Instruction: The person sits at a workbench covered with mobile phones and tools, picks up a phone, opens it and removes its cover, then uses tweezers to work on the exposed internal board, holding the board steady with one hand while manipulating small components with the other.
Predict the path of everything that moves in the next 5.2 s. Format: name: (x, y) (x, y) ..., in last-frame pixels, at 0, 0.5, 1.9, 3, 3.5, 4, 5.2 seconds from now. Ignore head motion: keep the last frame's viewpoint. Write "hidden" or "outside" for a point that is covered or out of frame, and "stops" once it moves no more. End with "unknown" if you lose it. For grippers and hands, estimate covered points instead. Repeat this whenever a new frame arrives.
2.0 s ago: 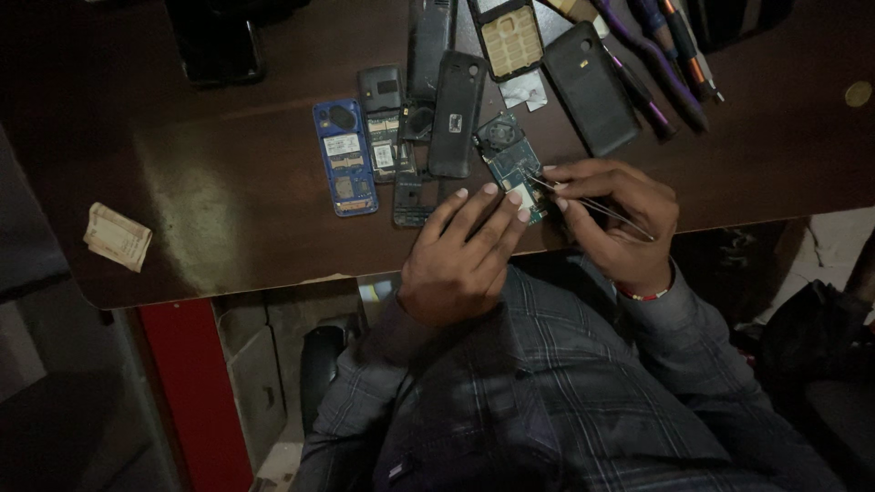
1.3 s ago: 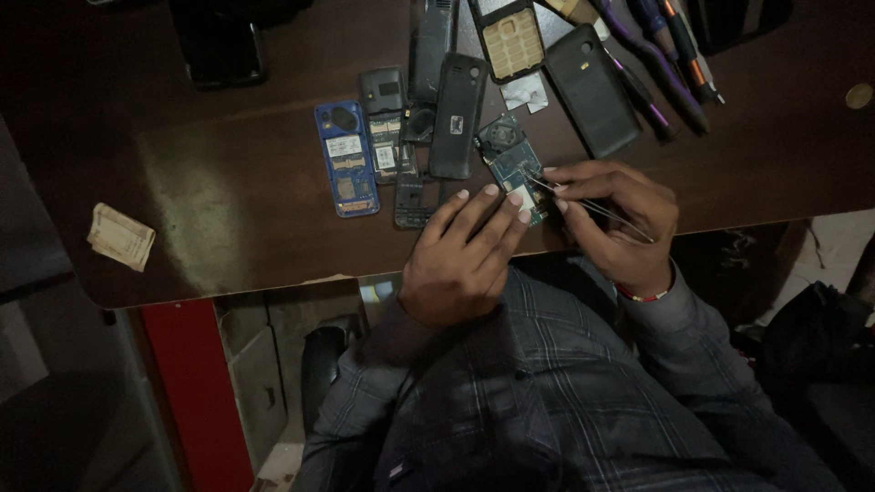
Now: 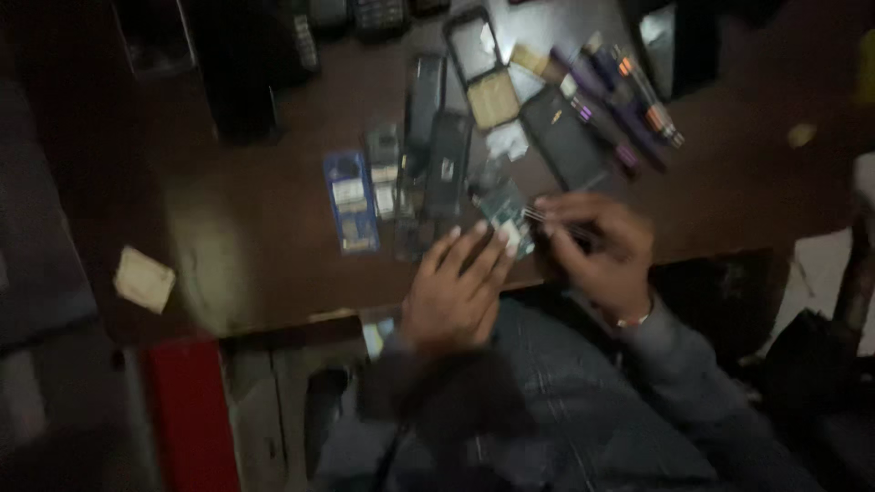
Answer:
metal tweezers: (574, 228) (571, 230) (593, 232) (579, 233) (575, 236) stops

